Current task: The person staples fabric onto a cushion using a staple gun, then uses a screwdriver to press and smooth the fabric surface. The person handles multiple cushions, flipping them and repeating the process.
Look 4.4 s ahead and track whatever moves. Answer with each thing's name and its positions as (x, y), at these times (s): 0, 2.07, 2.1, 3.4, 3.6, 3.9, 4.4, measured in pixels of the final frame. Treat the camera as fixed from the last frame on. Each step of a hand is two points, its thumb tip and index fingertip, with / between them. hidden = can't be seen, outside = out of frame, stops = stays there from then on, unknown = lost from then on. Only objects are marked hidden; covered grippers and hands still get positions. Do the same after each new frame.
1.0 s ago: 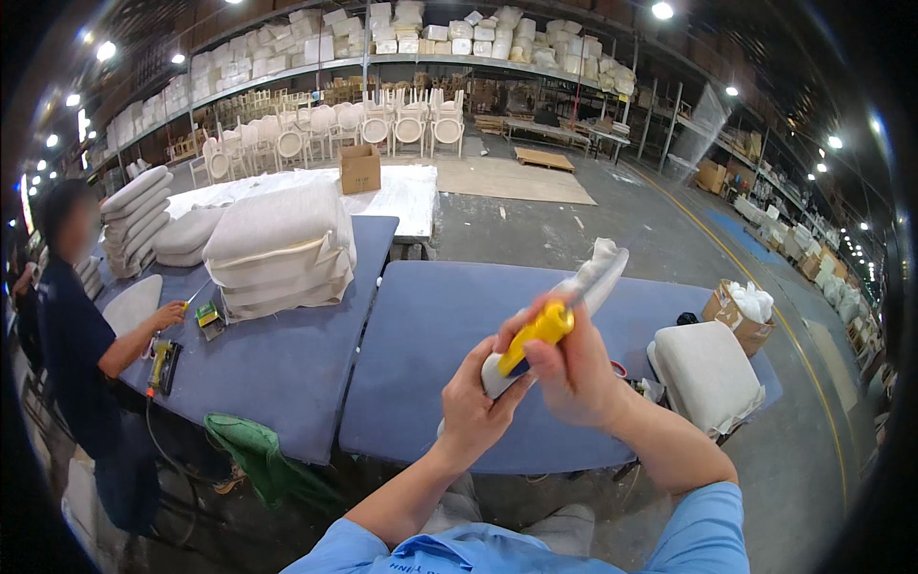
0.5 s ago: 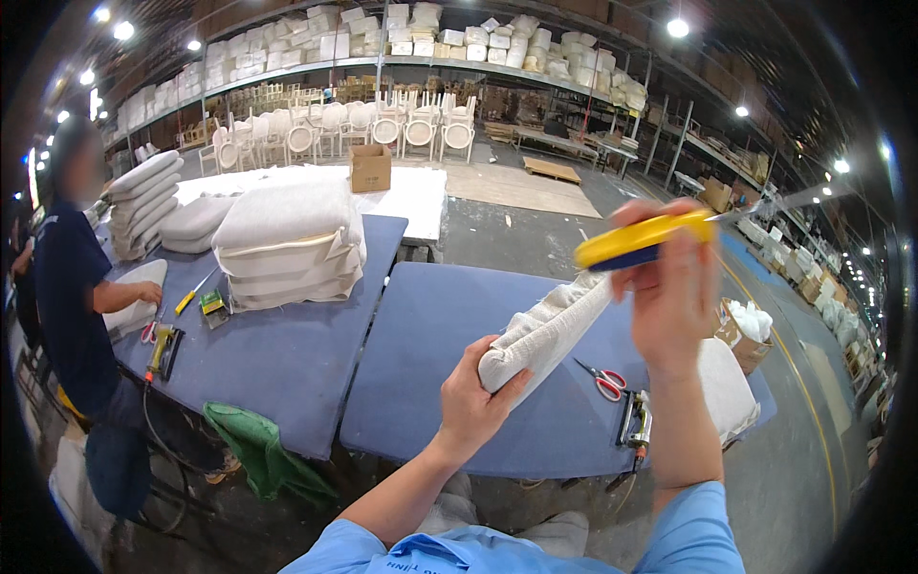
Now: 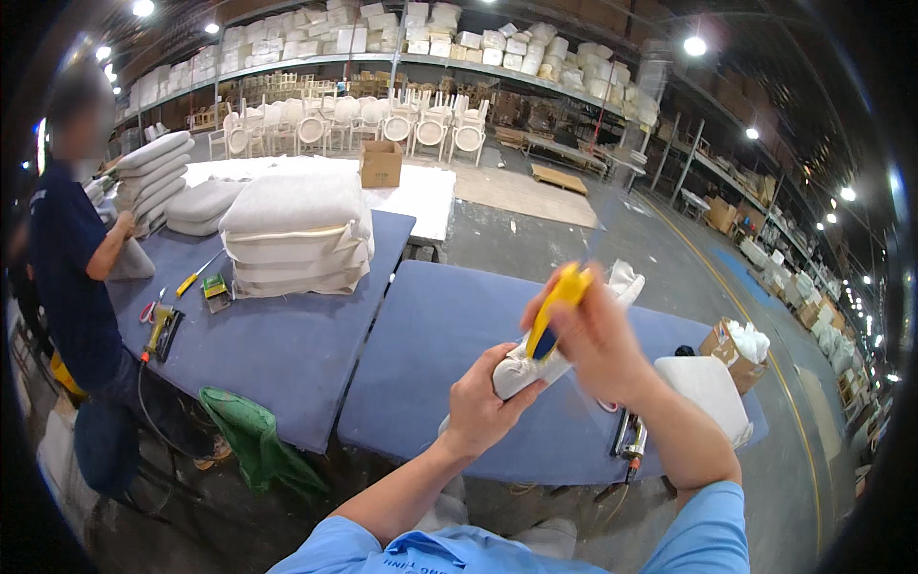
yellow and blue screwdriver: (565, 294) (538, 260) (538, 262) (596, 242) (575, 249) (565, 223) (520, 253)
left hand: (542, 379)/(520, 345) (519, 364)/(492, 331) (520, 363)/(492, 331) (513, 353)/(490, 330) (513, 347)/(488, 323) (515, 345)/(491, 327) (522, 360)/(498, 331)
right hand: (557, 299)/(553, 279) (548, 186)/(537, 260) (536, 191)/(535, 265) (563, 194)/(553, 264) (565, 197)/(558, 264) (519, 174)/(528, 240) (486, 187)/(507, 253)

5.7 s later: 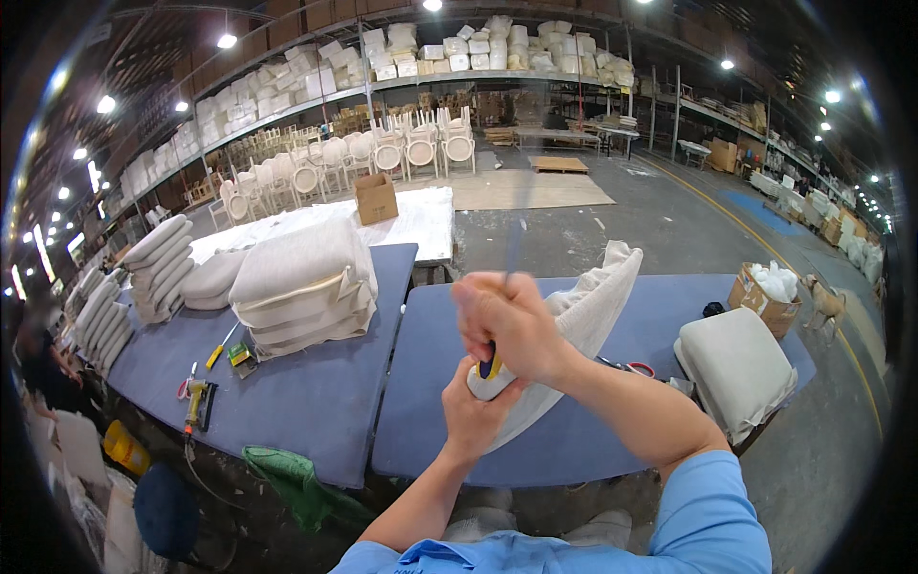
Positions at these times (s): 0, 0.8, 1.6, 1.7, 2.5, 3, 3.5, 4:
yellow and blue screwdriver: (501, 316) (581, 319) (647, 357) (643, 377) (631, 387) (720, 347) (692, 406) (684, 404)
light grey fabric cushion: (562, 337) (564, 367) (518, 358) (517, 371) (531, 370) (553, 371) (552, 406) (551, 397)
left hand: (524, 380)/(497, 355) (495, 376)/(487, 346) (336, 314)/(359, 311) (334, 306)/(355, 307) (625, 365)/(647, 327) (592, 380)/(597, 340) (598, 430)/(610, 393) (600, 413)/(605, 377)
right hand: (473, 260)/(483, 310) (572, 264)/(564, 300) (650, 316)/(635, 327) (644, 337)/(631, 347) (632, 354)/(617, 358) (735, 322)/(703, 332) (672, 395)/(662, 385) (661, 385)/(655, 385)

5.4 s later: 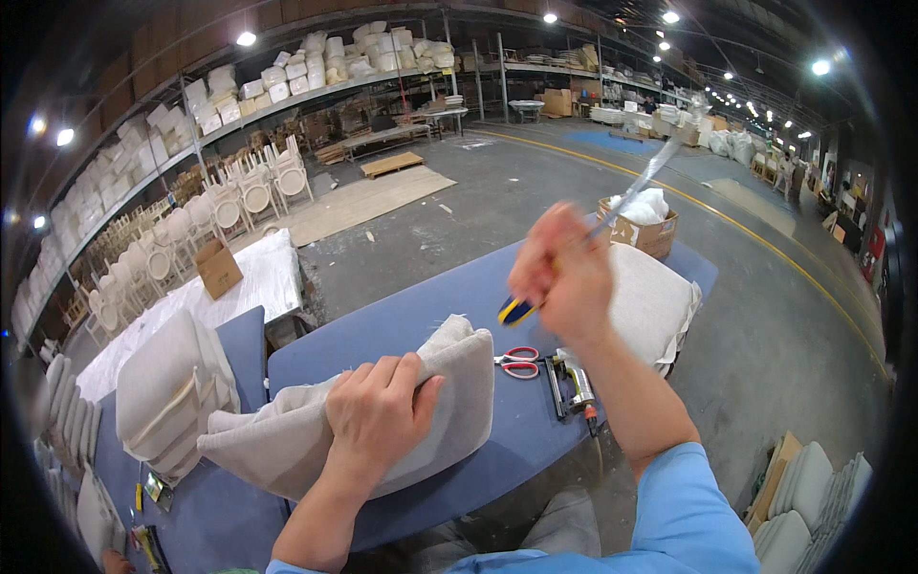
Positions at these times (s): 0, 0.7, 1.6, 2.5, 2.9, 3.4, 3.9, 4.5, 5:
yellow and blue screwdriver: (567, 261) (591, 258) (571, 249) (535, 270) (526, 311) (650, 283) (551, 285) (568, 297) (532, 290)
light grey fabric cushion: (373, 423) (377, 419) (373, 421) (390, 434) (394, 429) (392, 426) (381, 422) stops
left hand: (433, 382)/(414, 367) (431, 386)/(410, 366) (436, 382)/(410, 362) (447, 408)/(422, 389) (444, 408)/(419, 389) (436, 399)/(411, 379) (440, 390)/(410, 373) (436, 377)/(409, 362) (437, 373)/(406, 358)
right hand: (577, 205)/(553, 240) (609, 200)/(584, 238) (541, 201)/(525, 232) (517, 187)/(512, 216) (524, 250)/(512, 272) (676, 235)/(647, 246) (524, 236)/(524, 256) (567, 260)/(547, 275) (515, 238)/(504, 262)

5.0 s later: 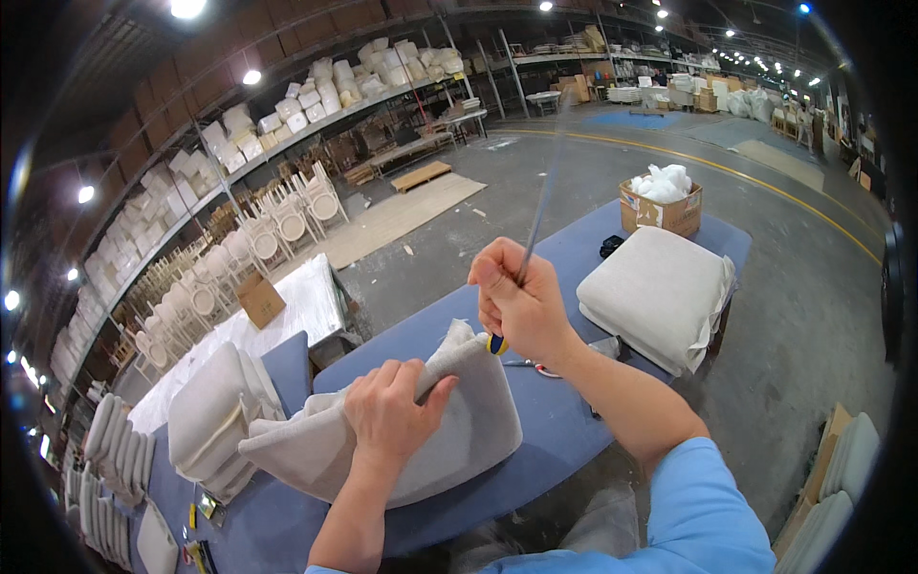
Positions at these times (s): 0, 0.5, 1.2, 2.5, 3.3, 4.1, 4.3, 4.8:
yellow and blue screwdriver: (514, 298) (544, 316) (501, 287) (560, 278) (701, 385) (739, 202) (735, 206) (687, 288)
light grey fabric cushion: (394, 430) (400, 431) (395, 437) (434, 436) (430, 425) (442, 387) (443, 385) (437, 404)
light grey fabric cushion: (658, 287) (658, 287) (658, 287) (658, 287) (646, 286) (656, 212) (654, 216) (617, 264)
left hand: (447, 385)/(417, 373) (448, 388)/(419, 375) (454, 399)/(423, 387) (448, 408)/(415, 392) (457, 406)/(416, 391) (425, 380)/(405, 356) (426, 380)/(404, 358) (454, 398)/(412, 376)
right hand: (488, 250)/(484, 274) (543, 262)/(528, 279) (492, 203)/(486, 230) (553, 217)/(540, 244) (660, 372)/(669, 330) (697, 188)/(703, 172) (698, 196)/(706, 177) (672, 300)/(679, 266)

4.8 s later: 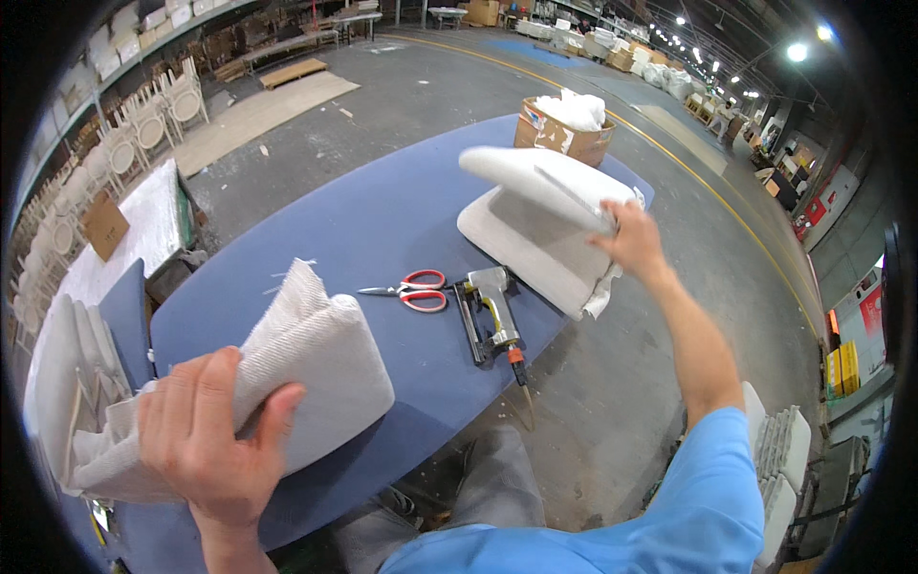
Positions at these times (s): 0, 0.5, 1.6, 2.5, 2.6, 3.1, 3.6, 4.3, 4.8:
yellow and blue screwdriver: (608, 230) (559, 338) (604, 283) (477, 237) (588, 233) (570, 318) (495, 477) (468, 379) (592, 339)
light grey fabric cushion: (273, 402) (253, 460) (236, 494) (259, 499) (270, 488) (248, 494) (307, 551) (382, 427) (382, 427)
light grey fabric cushion: (552, 184) (763, 325) (763, 325) (763, 325) (763, 325) (763, 325) (763, 325) (763, 325) (634, 218)
left hand: (298, 388)/(228, 355) (276, 418)/(241, 380) (303, 447)/(268, 417) (306, 453)/(271, 421) (303, 448)/(268, 415) (297, 440)/(265, 409) outside (196, 534)/(187, 520) (413, 244)/(407, 241)
right hand: (588, 239)/(602, 202) (542, 311)/(531, 308) (712, 151)/(635, 234) (489, 45)/(436, 129) (558, 90)/(494, 166) (670, 168)/(606, 205) (461, 413)/(443, 427) (423, 358)/(415, 346) (595, 300)/(585, 305)

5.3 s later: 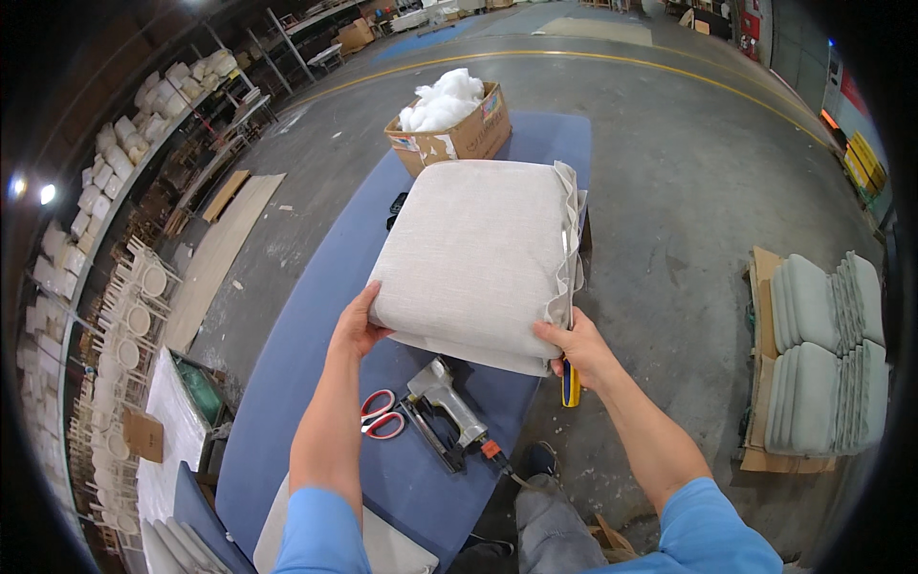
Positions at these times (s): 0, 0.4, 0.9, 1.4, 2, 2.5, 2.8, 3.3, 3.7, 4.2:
yellow and blue screwdriver: (569, 356) (537, 517) (522, 527) (548, 373) (533, 173) (555, 323) (576, 353) (459, 522) (409, 538) (495, 476)
light grey fabric cushion: (476, 255) outside outside outside outside outside outside outside hidden hidden
light grey fabric cushion: (470, 356) (470, 356) (470, 356) (469, 282) (431, 202) (441, 297) (444, 326) (419, 450) stops
left hand: (372, 278)/(382, 288) (262, 506)/(272, 482) outside outside outside outside outside outside unknown
right hand: (531, 320)/(543, 318) (479, 508)/(479, 459) (469, 512)/(464, 483) (525, 329)/(569, 300) (504, 126)/(497, 145) (533, 276)/(530, 275) (549, 305)/(549, 286) (412, 514)/(413, 511) (374, 502)/(350, 506) (454, 451)/(444, 455)

